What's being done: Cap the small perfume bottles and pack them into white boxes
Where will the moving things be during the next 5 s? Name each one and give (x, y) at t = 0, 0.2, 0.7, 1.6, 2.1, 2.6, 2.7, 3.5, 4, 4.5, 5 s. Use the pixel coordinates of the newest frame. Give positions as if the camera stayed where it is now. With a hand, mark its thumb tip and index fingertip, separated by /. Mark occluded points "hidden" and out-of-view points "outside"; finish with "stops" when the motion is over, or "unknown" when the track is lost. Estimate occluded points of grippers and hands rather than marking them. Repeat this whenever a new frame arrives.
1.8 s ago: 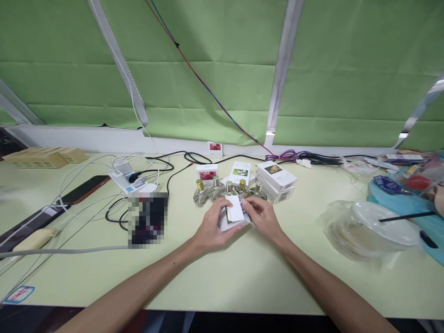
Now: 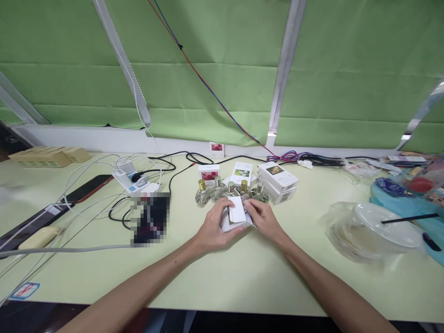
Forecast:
left hand: (243, 228)/(235, 208) (243, 228)/(235, 208) (243, 227)/(235, 208) (243, 227)/(235, 207) (242, 228)/(235, 208) (242, 228)/(234, 208) (242, 228)/(234, 208) (242, 226)/(232, 204) (243, 223)/(224, 204) (233, 221)/(223, 202) (236, 220)/(222, 199)
right hand: (244, 203)/(246, 214) (245, 202)/(249, 215) (244, 203)/(250, 216) (243, 204)/(251, 218) (242, 205)/(248, 219) (241, 206)/(245, 221) (242, 206)/(245, 221) (245, 202)/(241, 209) (256, 196)/(249, 193) (253, 200)/(249, 195) (249, 206)/(242, 200)

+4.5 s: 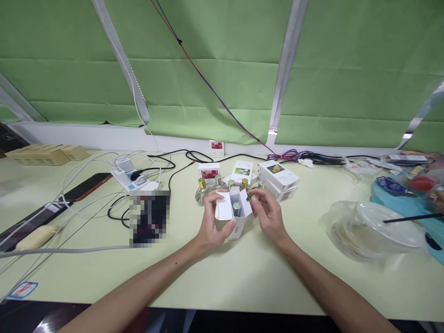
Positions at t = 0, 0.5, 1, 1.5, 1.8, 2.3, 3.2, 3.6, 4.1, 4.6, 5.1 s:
left hand: (234, 220)/(223, 201) (237, 219)/(223, 197) (237, 218)/(225, 197) (237, 217)/(226, 197) (237, 217)/(226, 197) (237, 216)/(227, 197) (233, 214)/(229, 201) (234, 212)/(230, 201) (234, 213)/(226, 190) (234, 213)/(228, 193) (237, 213)/(238, 194)
right hand: (254, 199)/(250, 194) (250, 205)/(242, 198) (245, 209)/(235, 200) (244, 211)/(234, 204) (244, 211)/(233, 205) (244, 210)/(233, 206) (242, 213)/(232, 205) (241, 214)/(233, 205) (239, 214)/(234, 199) stops

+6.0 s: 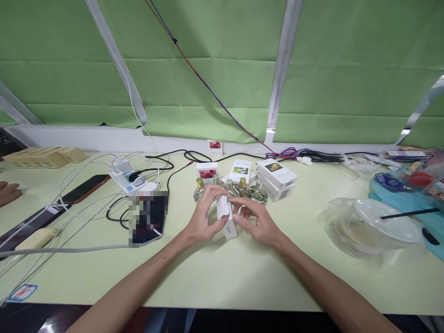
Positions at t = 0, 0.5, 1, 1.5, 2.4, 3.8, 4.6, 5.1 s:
right hand: (234, 217)/(228, 203) (231, 221)/(231, 197) (225, 235)/(227, 193) (225, 235)/(224, 197) (224, 236)/(225, 198) (223, 234)/(228, 197) (225, 230)/(231, 198) (225, 229)/(231, 199)

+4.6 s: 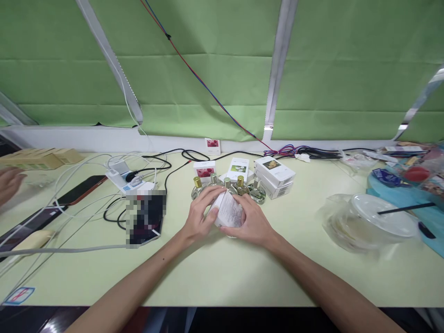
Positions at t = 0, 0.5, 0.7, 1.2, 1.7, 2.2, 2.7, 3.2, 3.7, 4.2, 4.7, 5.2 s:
left hand: (219, 207)/(227, 191) (219, 207)/(227, 191) (220, 208)/(229, 191) (224, 213)/(230, 191) (230, 215)/(231, 190) (230, 213)/(230, 188) (230, 215)/(232, 187) (228, 212)/(232, 187) (227, 211)/(234, 187) (226, 212)/(231, 187) (214, 203)/(225, 200) (220, 206)/(232, 196)

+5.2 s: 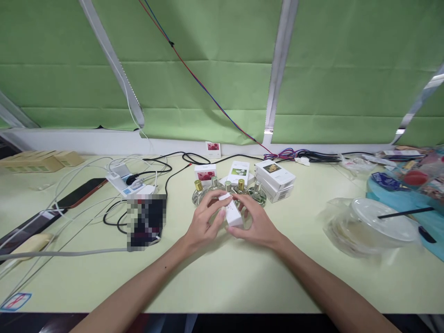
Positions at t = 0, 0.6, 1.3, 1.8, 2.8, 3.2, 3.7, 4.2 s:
white perfume box with green picture: (232, 212) (238, 208) (235, 210) (228, 210) (226, 211) (226, 210) (220, 209) (215, 206)
left hand: (222, 209)/(234, 200) (227, 209)/(232, 194) (233, 214)/(232, 196) (228, 212)/(228, 201) (228, 213)/(229, 202) (223, 210)/(226, 197) (219, 205)/(224, 197) (223, 205)/(219, 194)
right hand: (229, 228)/(230, 195) (241, 215)/(239, 196) (247, 215)/(242, 197) (246, 210)/(243, 195) (238, 217)/(235, 201) (236, 220)/(233, 202) (232, 228)/(227, 203) (231, 234)/(224, 202)

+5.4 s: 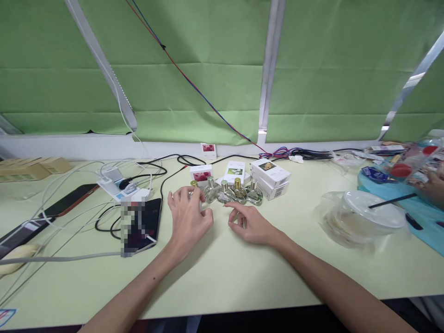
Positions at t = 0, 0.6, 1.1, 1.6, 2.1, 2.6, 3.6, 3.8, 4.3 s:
white perfume box with green picture: (196, 203) (181, 192) (175, 185) (180, 180) (184, 177) (185, 178) (184, 182) stops
left hand: (201, 209)/(203, 203) (187, 205)/(193, 190) (180, 206)/(188, 186) (189, 201)/(192, 178) (189, 195)/(194, 177) (189, 193)/(186, 173) (223, 207)/(221, 181) (224, 207)/(222, 182) (228, 208)/(223, 184)
right hand: (232, 226)/(223, 208) (232, 225)/(224, 211) (233, 225)/(224, 214) (232, 224)/(225, 217) (232, 224)/(225, 218) (234, 219)/(227, 216) (236, 213)/(234, 191) (235, 215)/(234, 192) (236, 215)/(232, 198)

